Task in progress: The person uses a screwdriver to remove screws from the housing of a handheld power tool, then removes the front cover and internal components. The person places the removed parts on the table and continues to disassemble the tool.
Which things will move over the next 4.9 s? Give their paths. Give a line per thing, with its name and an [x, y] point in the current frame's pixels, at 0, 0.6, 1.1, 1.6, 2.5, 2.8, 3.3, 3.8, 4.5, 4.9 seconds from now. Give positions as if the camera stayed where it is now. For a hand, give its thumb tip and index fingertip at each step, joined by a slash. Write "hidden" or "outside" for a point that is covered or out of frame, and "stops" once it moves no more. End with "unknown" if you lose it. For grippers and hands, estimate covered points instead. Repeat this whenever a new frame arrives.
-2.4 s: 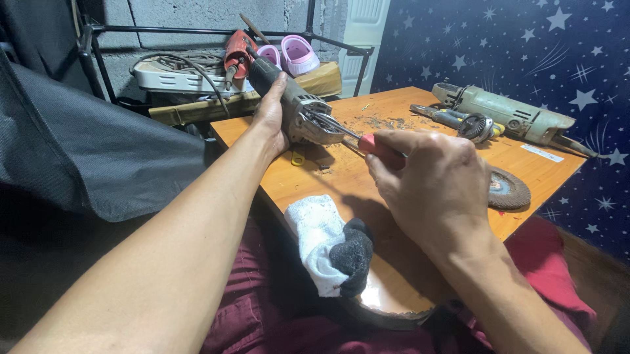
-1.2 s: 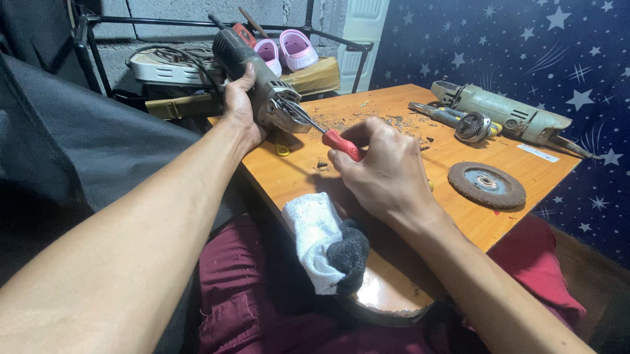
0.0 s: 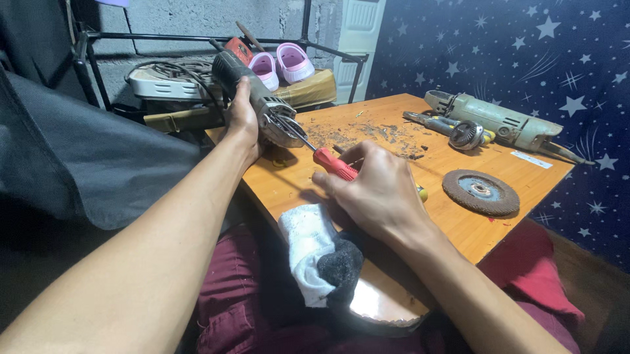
right hand: [324, 174]/[344, 172] [329, 171]/[344, 150] [329, 173]/[348, 157] [329, 173]/[350, 154] [332, 168]/[350, 159] [327, 159]/[339, 169] [326, 162]/[332, 167] [326, 154]/[323, 162] [330, 163]/[337, 151] [330, 173]/[343, 156]

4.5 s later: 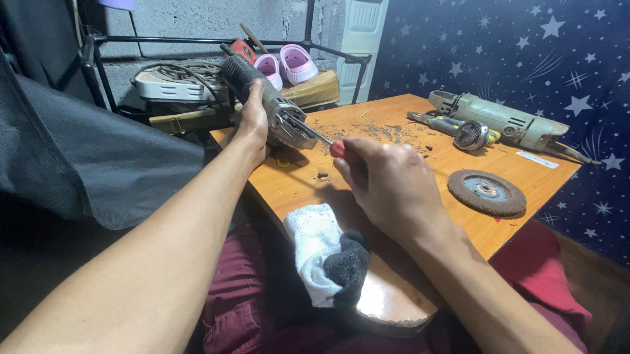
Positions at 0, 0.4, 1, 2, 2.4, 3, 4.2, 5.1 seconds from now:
right hand: [336, 161]/[343, 149] [335, 171]/[349, 154] [337, 164]/[345, 158] [337, 156]/[338, 158] [335, 167]/[345, 155] [335, 156]/[337, 165] [333, 169]/[347, 149] [332, 157]/[328, 165]

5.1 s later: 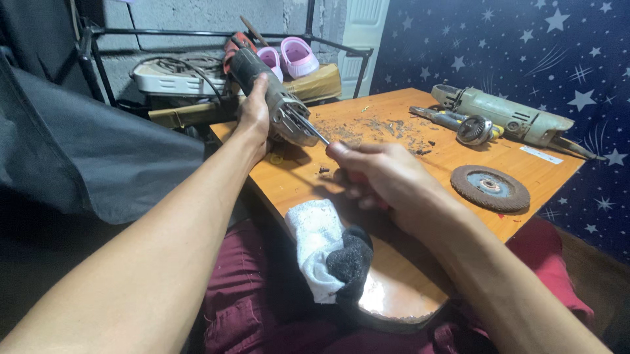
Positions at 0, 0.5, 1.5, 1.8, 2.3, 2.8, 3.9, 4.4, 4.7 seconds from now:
right hand: [334, 152]/[329, 160] [335, 144]/[333, 143] [335, 154]/[338, 140] [337, 150]/[332, 157] [337, 144]/[329, 159] [332, 152]/[336, 149] [336, 147]/[327, 159] [341, 153]/[338, 153] [327, 154]/[338, 136]

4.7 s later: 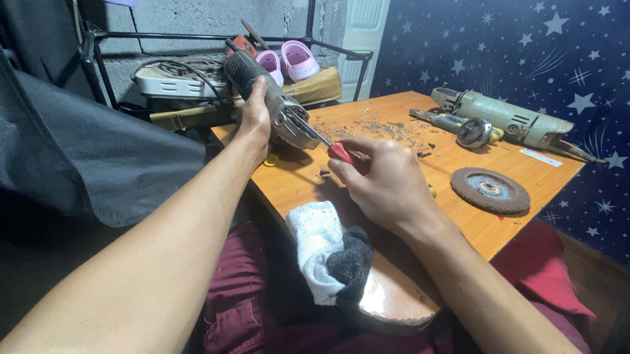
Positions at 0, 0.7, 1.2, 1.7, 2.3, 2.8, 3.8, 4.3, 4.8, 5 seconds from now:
dark gray angle grinder with metal head: [270, 99] [269, 99] [268, 98] [271, 97] [268, 99] [286, 99] [293, 118] [313, 119] stops
red-handled screwdriver: [338, 151] [334, 150] [335, 151] [335, 149] [333, 152] [435, 121] [404, 162] stops
left hand: [259, 76]/[274, 85] [256, 77]/[274, 84] [256, 75]/[273, 84] [272, 79]/[276, 90] [264, 80]/[274, 89] [276, 82]/[292, 87] [277, 84]/[300, 96] [307, 86]/[323, 102] [295, 89]/[324, 103] [293, 90]/[318, 97]
right hand: [328, 156]/[339, 138] [330, 155]/[331, 141] [325, 153]/[333, 141] [332, 148]/[327, 138] [338, 145]/[326, 154] [425, 122]/[434, 111] [429, 155]/[433, 145] [427, 146]/[429, 141] [396, 122]/[392, 115] [380, 132]/[377, 131]

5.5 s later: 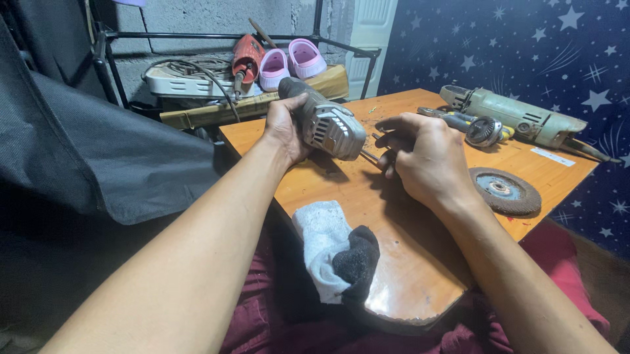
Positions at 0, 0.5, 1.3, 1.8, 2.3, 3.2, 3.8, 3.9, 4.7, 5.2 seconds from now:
small metal screw: [376, 137] [377, 139] [377, 139] [345, 121] [334, 113] hidden hidden hidden hidden hidden
left hand: [304, 91]/[323, 97] [302, 96]/[322, 99] [317, 83]/[332, 99] [306, 84]/[326, 98] [304, 85]/[324, 97] [308, 87]/[330, 101] [307, 85]/[329, 100] [307, 86]/[328, 100] [310, 86]/[337, 116] [308, 87]/[334, 110]
right hand: [394, 137]/[380, 125] [392, 136]/[384, 125] [387, 129]/[381, 116] [352, 122]/[351, 117] [339, 116]/[341, 112] [338, 115]/[348, 108] [337, 110]/[345, 108] [339, 106]/[346, 108] [338, 111]/[353, 118] [337, 112]/[348, 116]

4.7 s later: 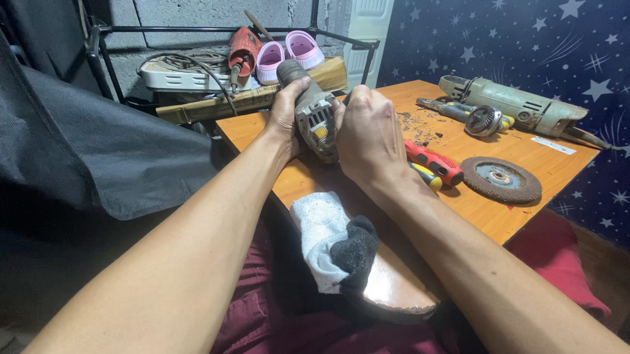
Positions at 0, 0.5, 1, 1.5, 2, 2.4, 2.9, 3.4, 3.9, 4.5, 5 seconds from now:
dark gray angle grinder with metal head: [313, 109] [312, 109] [313, 109] [313, 110] [314, 110] [311, 105] [307, 107] [312, 107] [308, 106] [304, 100] [294, 107]
red-handled screwdriver: [419, 154] [419, 154] [419, 154] [419, 154] [419, 154] [408, 150] [414, 132] [359, 132] [365, 139] [388, 134] [377, 146]
left hand: [307, 75]/[335, 107] [305, 77]/[332, 101] [306, 78]/[328, 94] [305, 79]/[329, 95] [300, 76]/[324, 90] [296, 73]/[320, 89] [290, 72]/[313, 86] [297, 72]/[320, 87] [290, 73]/[314, 86] [289, 73]/[310, 79] [281, 78]/[289, 83]
right hand: [335, 101]/[351, 107] [334, 102]/[346, 106] [336, 98]/[348, 105] [336, 100]/[347, 104] [360, 97]/[368, 109] [405, 150]/[432, 161] [409, 129]/[431, 150] [358, 132]/[370, 136] [376, 136]/[385, 141] [386, 150]/[395, 137] [382, 161]/[389, 152]

